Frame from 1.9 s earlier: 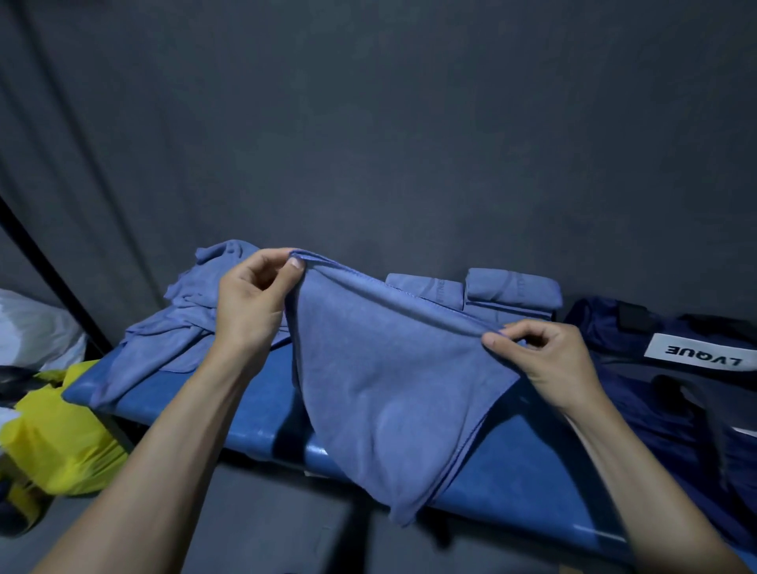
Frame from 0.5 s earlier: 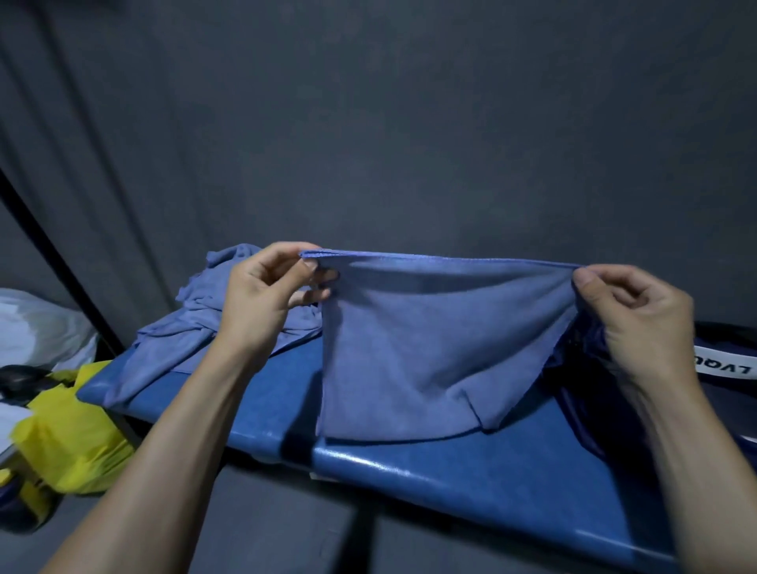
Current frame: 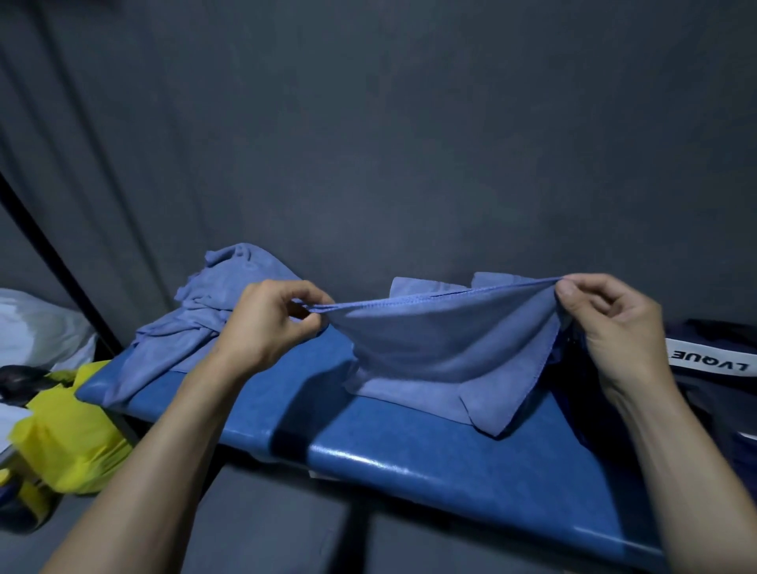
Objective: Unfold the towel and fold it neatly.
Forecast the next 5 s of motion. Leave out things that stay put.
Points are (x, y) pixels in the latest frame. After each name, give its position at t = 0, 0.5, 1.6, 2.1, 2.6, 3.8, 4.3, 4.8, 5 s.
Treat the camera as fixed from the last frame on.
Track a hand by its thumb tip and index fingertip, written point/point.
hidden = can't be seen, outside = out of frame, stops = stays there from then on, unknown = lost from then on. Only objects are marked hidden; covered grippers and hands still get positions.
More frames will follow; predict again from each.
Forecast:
blue microfiber towel: (450, 349) (451, 360) (430, 300) (423, 421) (454, 367) (422, 388) stops
left hand: (313, 318)/(330, 315) (324, 318)/(332, 309) (314, 259)/(325, 255) (317, 390)/(320, 395) (298, 240)/(298, 233) (316, 388)/(334, 387) (315, 399)/(327, 393) (326, 412)/(330, 405) (332, 423)/(330, 407)
right hand: (561, 284)/(563, 284) (548, 299)/(552, 306) (578, 268)/(576, 272) (530, 426)/(540, 428) (634, 241)/(625, 253) (524, 427)/(524, 422) (526, 419)/(521, 413) (523, 426)/(525, 428) (519, 435)/(523, 432)

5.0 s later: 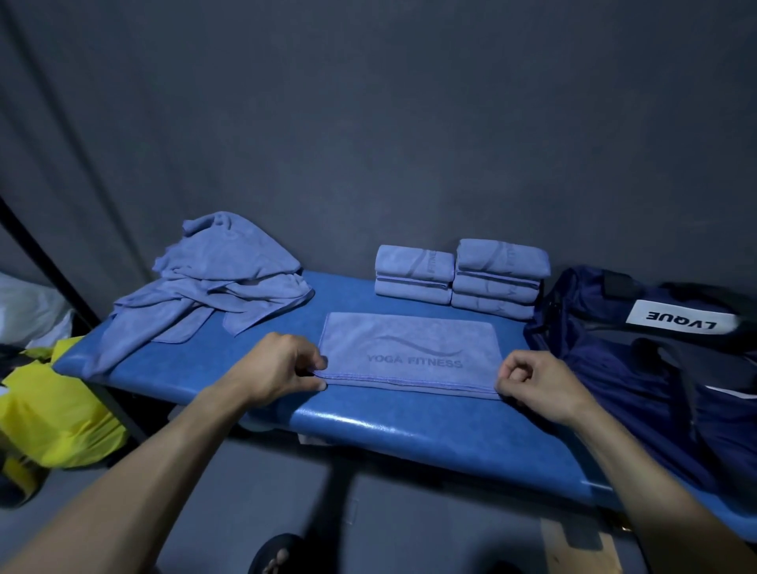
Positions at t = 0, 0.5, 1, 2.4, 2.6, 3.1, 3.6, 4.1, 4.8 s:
blue microfiber towel: (409, 354) (411, 354) (419, 338) (404, 381) (404, 381) (408, 375) (408, 374) (392, 374) (370, 342)
left hand: (321, 388)/(318, 372) (325, 369)/(324, 370) (305, 306)/(312, 305) (321, 334)/(325, 333) (324, 323)/(326, 334) (328, 322)/(325, 324) (329, 337)/(311, 322) (305, 331)/(306, 303) (363, 309)/(351, 269)
right hand: (502, 393)/(505, 390) (507, 399)/(504, 390) (529, 341)/(531, 337) (491, 349)/(492, 352) (480, 338)/(482, 345) (478, 334)/(485, 337) (483, 340)/(499, 365) (467, 368)/(476, 371) (414, 373)/(423, 389)

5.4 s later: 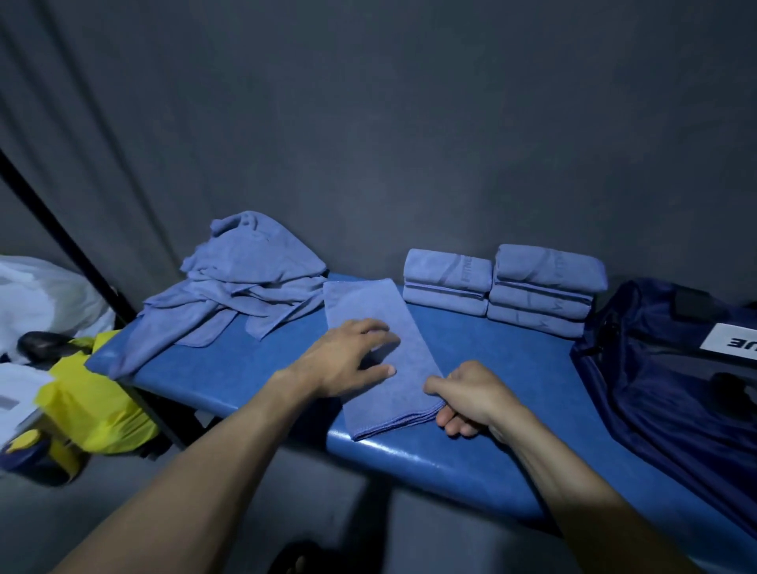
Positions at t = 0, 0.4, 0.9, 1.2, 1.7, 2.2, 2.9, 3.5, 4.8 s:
blue microfiber towel: (388, 355) (377, 367) (377, 368) (375, 365) (373, 370) (371, 372) (373, 360) (371, 358) (386, 379)
left hand: (393, 368)/(396, 342) (360, 477)/(381, 404) (361, 452)/(390, 427) (360, 438)/(378, 415) (340, 448)/(352, 439) (338, 425)/(337, 435) (337, 373)/(312, 401) (341, 383)/(351, 383) (345, 387)/(343, 386)
right hand: (427, 390)/(439, 404) (425, 396)/(443, 389) (432, 417)/(426, 408) (423, 447)/(421, 411) (433, 437)/(419, 423) (425, 412)/(427, 417) (421, 371)/(438, 392) (426, 384)/(412, 382) (427, 387)/(441, 400)

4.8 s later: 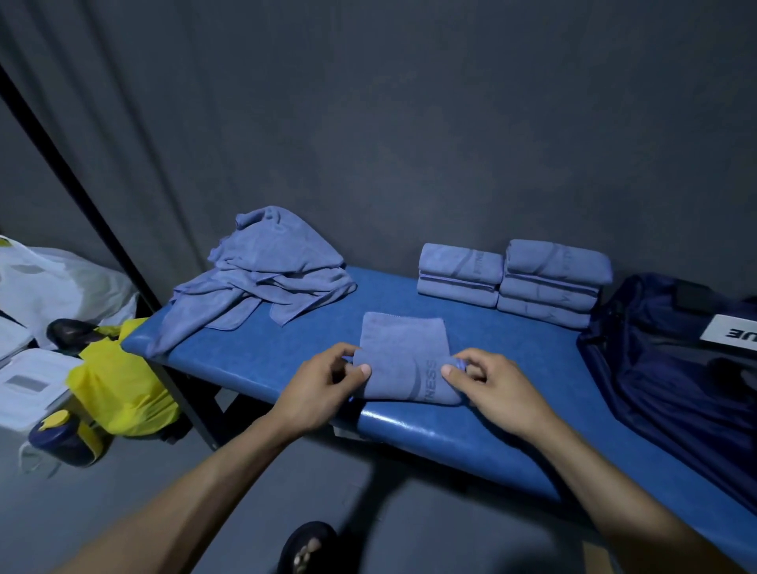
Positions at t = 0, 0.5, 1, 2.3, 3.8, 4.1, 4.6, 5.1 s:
blue microfiber towel: (406, 359) (405, 354) (406, 353) (408, 355) (458, 238) (466, 248) (471, 248) (464, 246)
left hand: (368, 365)/(365, 365) (366, 353)/(351, 363) (377, 363)/(378, 358) (377, 329)/(369, 343) (425, 220)/(421, 224) (437, 224)/(433, 231) (459, 246)/(462, 240) (424, 248)/(431, 232)
right hand: (443, 366)/(456, 379) (435, 348)/(453, 353) (435, 356)/(437, 358) (438, 330)/(453, 345) (512, 250)/(516, 248) (516, 247)/(517, 238) (477, 274)/(483, 241) (474, 281)/(478, 243)

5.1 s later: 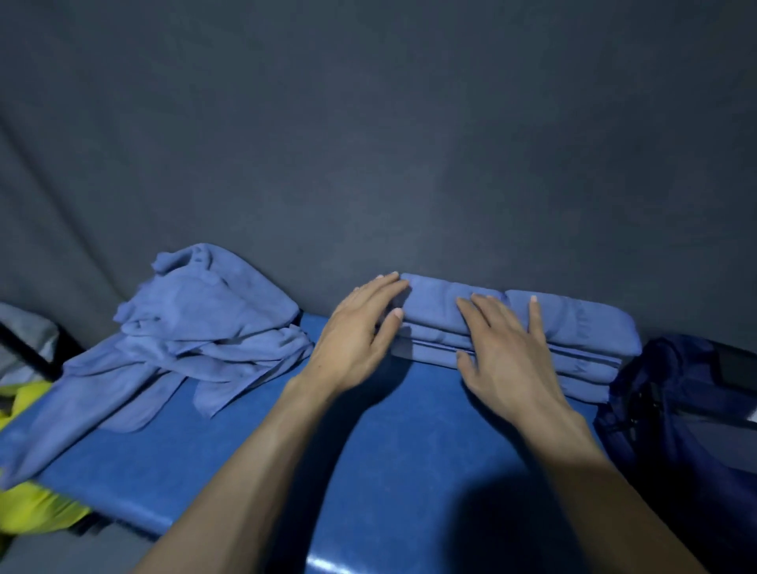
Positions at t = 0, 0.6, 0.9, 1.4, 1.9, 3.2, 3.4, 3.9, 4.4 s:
blue microfiber towel: (211, 293) (202, 287) (210, 296) (339, 466) (428, 473) (438, 466) (442, 454) (462, 478) (440, 509)
left hand: (395, 310)/(404, 284) (252, 327)/(249, 322) (240, 294)/(247, 300) (369, 374)/(379, 385) (470, 463)/(479, 438) (268, 371)/(238, 411) (239, 328)/(231, 381) (373, 368)/(383, 352) (424, 431)/(417, 369)
right hand: (462, 349)/(466, 298) (416, 363)/(411, 315) (378, 392)/(375, 342) (364, 408)/(357, 384) (512, 408)/(497, 422) (594, 405)/(651, 472) (586, 403)/(581, 440) (523, 413)/(518, 380) (458, 467)/(464, 446)

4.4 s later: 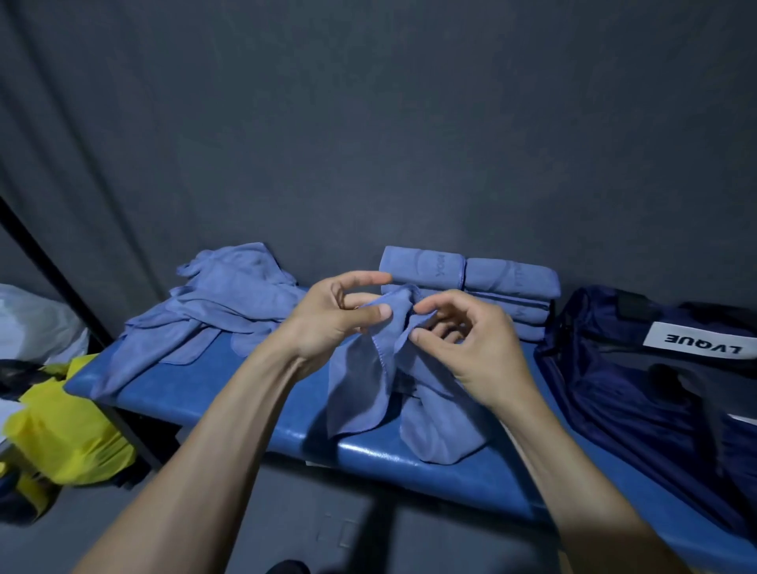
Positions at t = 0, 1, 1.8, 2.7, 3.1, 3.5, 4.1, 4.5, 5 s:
blue microfiber towel: (408, 376) (414, 378) (412, 382) (440, 379) (437, 380) (450, 349) (457, 354) (450, 359) (448, 354)
left hand: (395, 316)/(392, 285) (404, 311)/(401, 286) (413, 305)/(416, 283) (445, 327)/(435, 327) (439, 322)/(419, 330) (409, 345)/(400, 357) (411, 360)/(432, 343) (406, 312)/(403, 302) (432, 338)/(412, 319)
right hand: (415, 334)/(416, 317) (419, 305)/(434, 315) (420, 312)/(418, 297) (441, 277)/(457, 283) (436, 276)/(452, 280) (485, 238)/(502, 240) (477, 256)/(492, 252) (452, 268)/(465, 263) (457, 249)/(469, 250)

